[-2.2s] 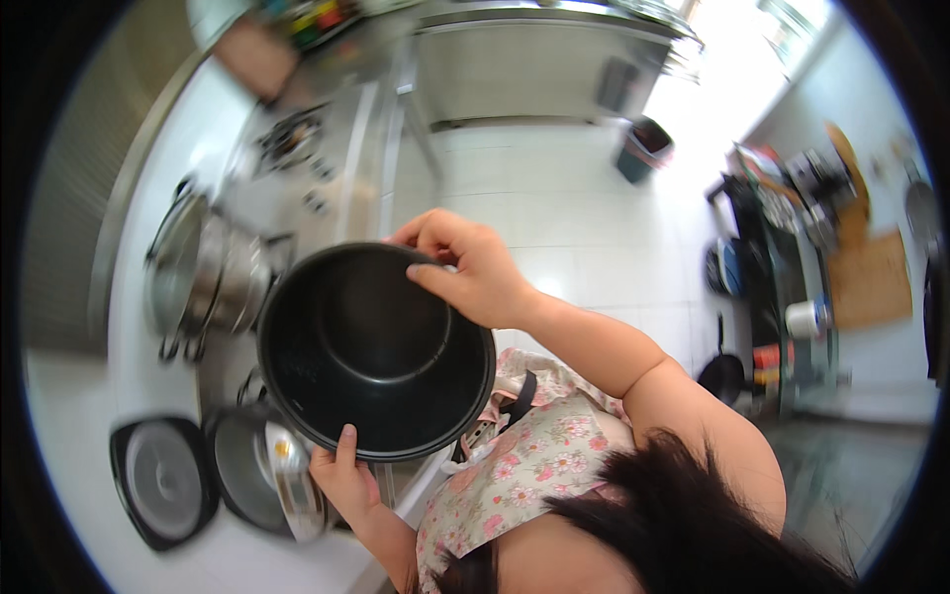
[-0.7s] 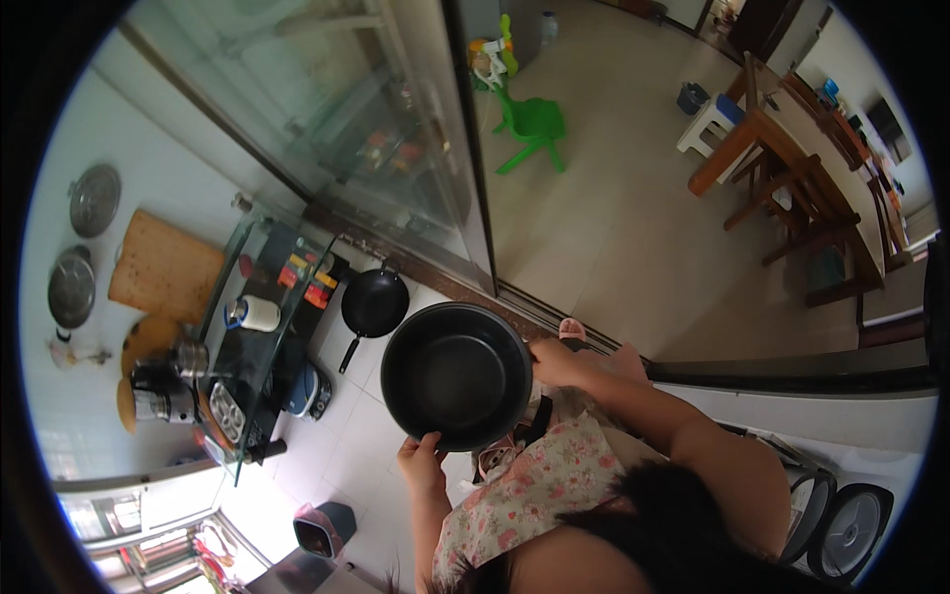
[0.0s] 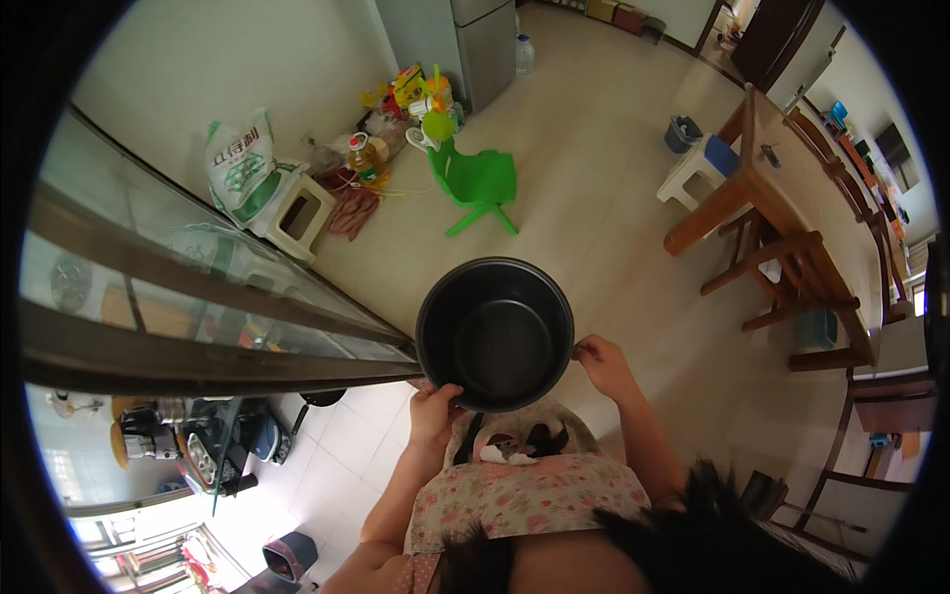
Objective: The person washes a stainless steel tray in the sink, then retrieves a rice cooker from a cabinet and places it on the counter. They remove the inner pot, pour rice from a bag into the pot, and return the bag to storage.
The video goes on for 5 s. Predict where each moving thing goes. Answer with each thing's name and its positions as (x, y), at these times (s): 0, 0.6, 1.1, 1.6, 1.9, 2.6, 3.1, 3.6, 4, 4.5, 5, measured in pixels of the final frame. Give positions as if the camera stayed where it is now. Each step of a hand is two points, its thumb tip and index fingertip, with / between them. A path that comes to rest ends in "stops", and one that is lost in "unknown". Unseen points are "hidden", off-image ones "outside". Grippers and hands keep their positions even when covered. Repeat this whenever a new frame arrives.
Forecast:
black rice cooker inner pot: (494, 334) (544, 148) (553, 76) (489, 42) (439, 48) (378, 84) (374, 105) (380, 120) (388, 123) (389, 121) (366, 76)
red rice bag: (404, 82) (404, 82) (404, 82) (404, 82) (404, 82) (404, 82) (397, 92) (408, 104) (404, 101) (391, 84) (381, 62)
black binder clip: hidden hidden hidden hidden hidden hidden (388, 101) (388, 101) (388, 101) (384, 91) (403, 89)
yellow bag with white spout: (411, 91) (411, 91) (411, 91) (411, 91) (411, 91) (407, 79) (391, 83) stops
left hand: (457, 386)/(456, 380) (519, 178)/(519, 178) (541, 94)/(540, 95) (494, 57)/(491, 57) (452, 57)/(448, 59) (396, 75)/(393, 80) (383, 93)/(380, 99) (386, 106)/(387, 108) (391, 110)/(392, 113) (397, 108)/(398, 112) (386, 65)/(383, 68)
right hand: (578, 351)/(578, 351) (632, 195)/(631, 199) (642, 122)/(642, 128) (544, 49)/(546, 53) (492, 45)/(494, 48) (414, 71)/(417, 72) (411, 81)/(407, 80) (419, 97)/(409, 94) (407, 94)/(406, 94) (397, 77)/(395, 76) (388, 51)/(384, 50)

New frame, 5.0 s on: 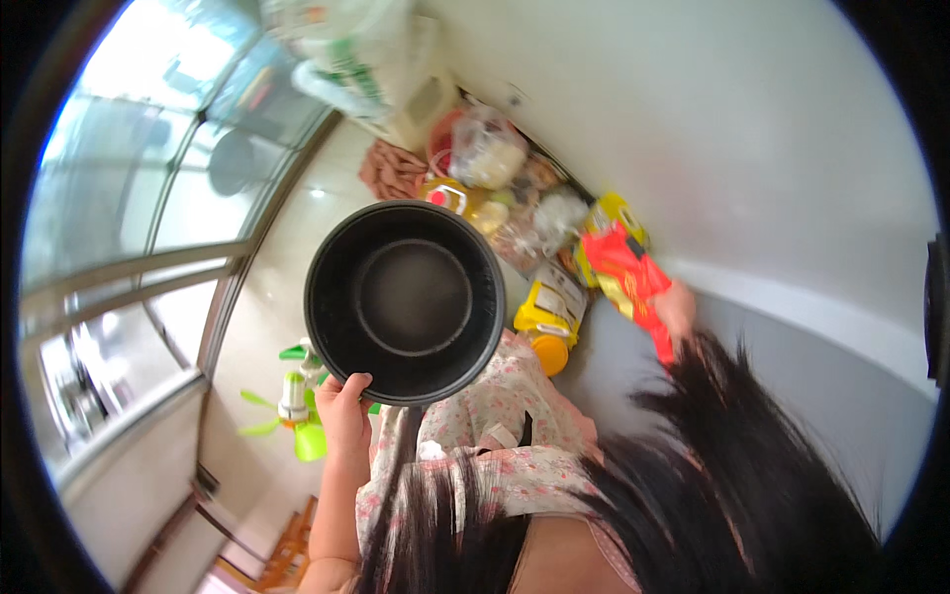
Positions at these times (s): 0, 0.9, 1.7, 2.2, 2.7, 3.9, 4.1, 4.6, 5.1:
black rice cooker inner pot: (405, 303) (278, 534) (272, 558) (196, 511) (125, 424) (63, 300) (58, 287) (57, 285) (60, 274)
red rice bag: (628, 279) (417, 431) (275, 484) (215, 432) (151, 375) (87, 240) (78, 228) (57, 216) (48, 223)
black binder clip: (546, 305) (392, 439) (251, 492) (194, 437) (130, 372) (76, 241) (67, 232) (50, 229) (41, 235)
left hand: (366, 374)/(364, 365) (316, 582)/(314, 577) (300, 586)/(299, 585) (214, 540)/(214, 538) (133, 457)/(133, 455) (61, 318)/(62, 317) (57, 302)/(58, 302) (54, 290)/(57, 291) (58, 280)/(59, 282)
right hand: (650, 301)/(666, 289) (436, 436)/(434, 422) (266, 488)/(258, 476) (206, 432)/(202, 420) (146, 379)/(143, 365) (81, 236)/(82, 227) (71, 223)/(72, 216) (49, 211)/(49, 209) unknown

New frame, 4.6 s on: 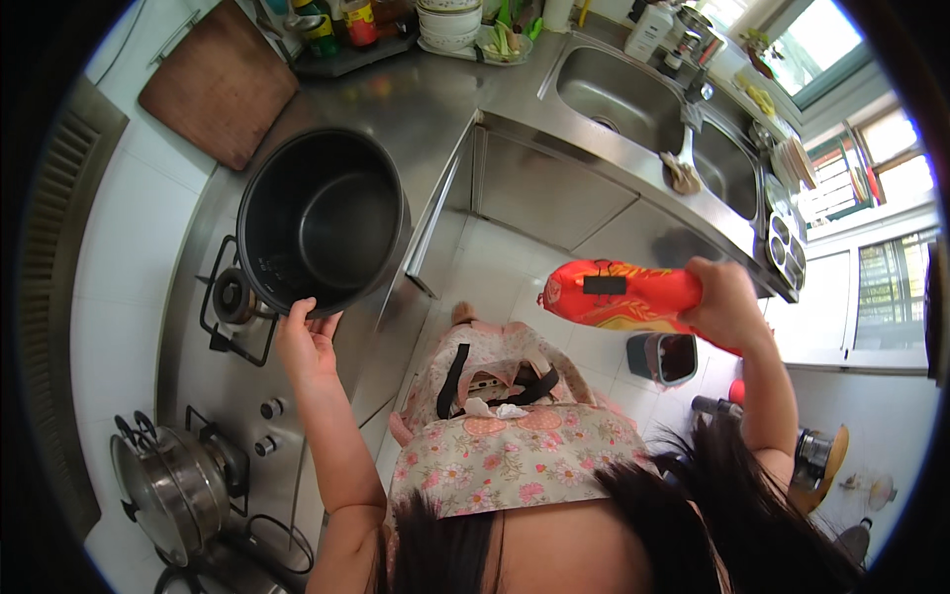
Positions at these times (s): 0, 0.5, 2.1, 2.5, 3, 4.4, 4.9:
black rice cooker inner pot: (324, 224) (355, 135) (390, 81) stops
red rice bag: (629, 300) (563, 70) (575, 36) (573, 47) (570, 44) (558, 30) (556, 24)
black binder clip: (604, 285) (529, 30) hidden outside (614, 35) (444, 37) (444, 37)
left hand: (310, 297)/(309, 289) (335, 179)/(333, 181) (503, 68)/(494, 54) (505, 69)/(491, 54) (506, 58)/(497, 40) (514, 36)/(502, 21) (499, 16)/(491, 18)
right hand: (688, 314)/(693, 287) (630, 58)/(621, 35) (489, 39)/(498, 30) (489, 11)/(506, 19) (649, 55)/(626, 74) (573, 96)/(562, 100) (624, 60)/(618, 59)

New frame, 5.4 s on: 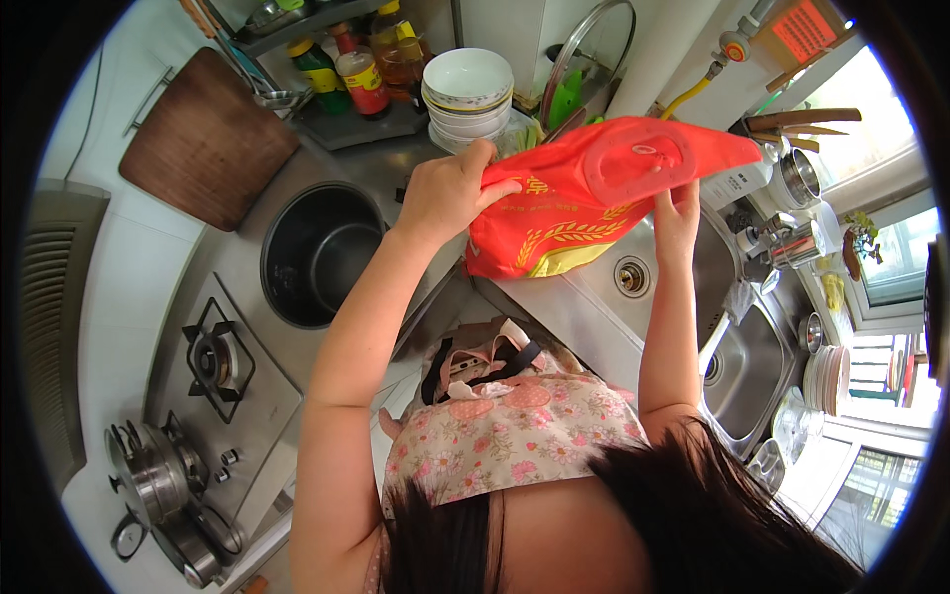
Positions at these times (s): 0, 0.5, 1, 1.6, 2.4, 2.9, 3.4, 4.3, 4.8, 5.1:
red rice bag: (583, 196) (576, 185) (584, 195) (582, 186) (585, 182) (576, 179) (575, 177) (592, 179) (583, 182) (583, 187)
left hand: (512, 182)/(482, 159) (482, 151)/(475, 143) (502, 172)/(488, 151) (520, 175)/(511, 169) (523, 176)/(495, 160) (504, 177)/(506, 162) (512, 180)/(519, 172) (542, 187)/(518, 177) (516, 149)/(481, 179) (496, 174)/(486, 179)
right hand: (657, 171)/(669, 156) (665, 159)/(656, 151) (669, 159)/(659, 148) (677, 174)/(665, 160) (636, 107)/(651, 94) (629, 97)/(640, 83) (631, 90)/(636, 76) (639, 94)/(648, 79) (636, 102)/(649, 86) (634, 106)/(646, 89)

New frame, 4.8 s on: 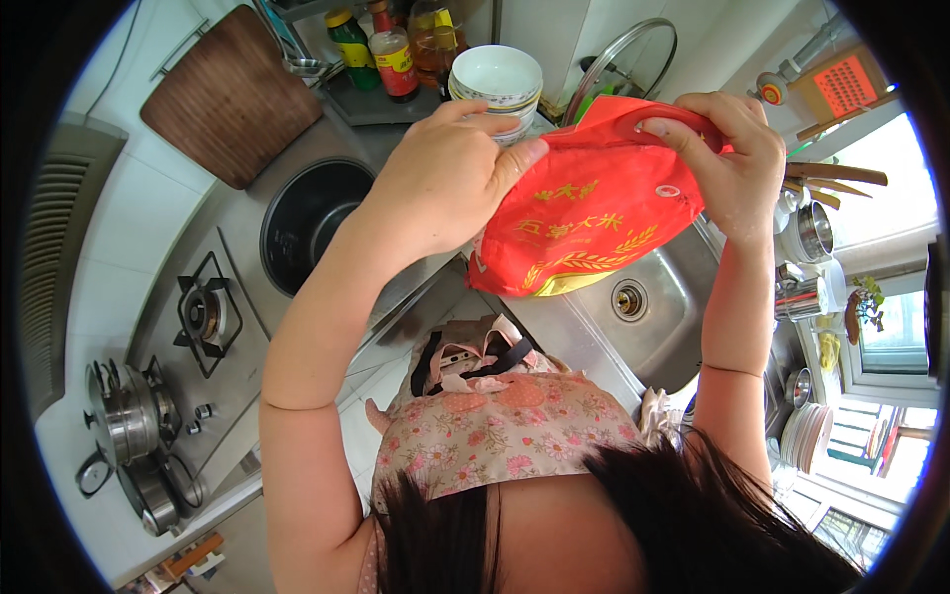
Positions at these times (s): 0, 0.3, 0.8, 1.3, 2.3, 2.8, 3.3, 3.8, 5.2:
red rice bag: (591, 199) (590, 204) (589, 203) (597, 199) (591, 208) (592, 209) (546, 193) (442, 163) (398, 184)
left hand: (528, 154)/(489, 179) (505, 176)/(494, 179) (512, 198)/(505, 169) (557, 174)/(555, 157) (514, 184)/(529, 172) (495, 256)/(463, 201) (515, 275)/(504, 231) (490, 254)/(543, 224) (454, 247)/(541, 231)
right hand: (659, 127)/(675, 113) (656, 130)/(672, 115) (660, 129)/(676, 117) (660, 125)/(678, 112) (704, 226)/(714, 202) (672, 236)/(655, 203) (662, 173)/(633, 164) (404, 50)/(444, 64) (303, 91)/(359, 82)

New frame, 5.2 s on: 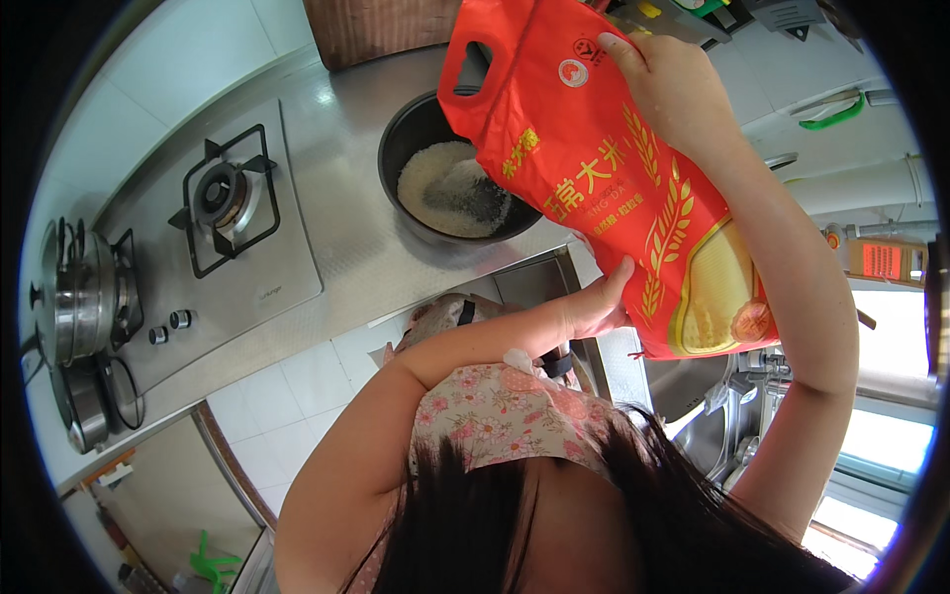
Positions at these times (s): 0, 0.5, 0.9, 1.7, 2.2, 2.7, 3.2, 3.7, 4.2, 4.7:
red rice bag: (609, 175) (612, 183) (613, 182) (610, 180) (615, 184) (620, 194) (610, 188) (609, 187) (608, 185) (625, 184)
right hand: (604, 37)/(637, 68) (624, 46)/(644, 69) (619, 51)/(641, 73) (616, 57)/(644, 82) (647, 62)/(656, 78) (673, 94)/(673, 108) (656, 82)/(664, 94) (648, 83)/(661, 102) (659, 85)/(667, 109) (738, 152)/(722, 160)

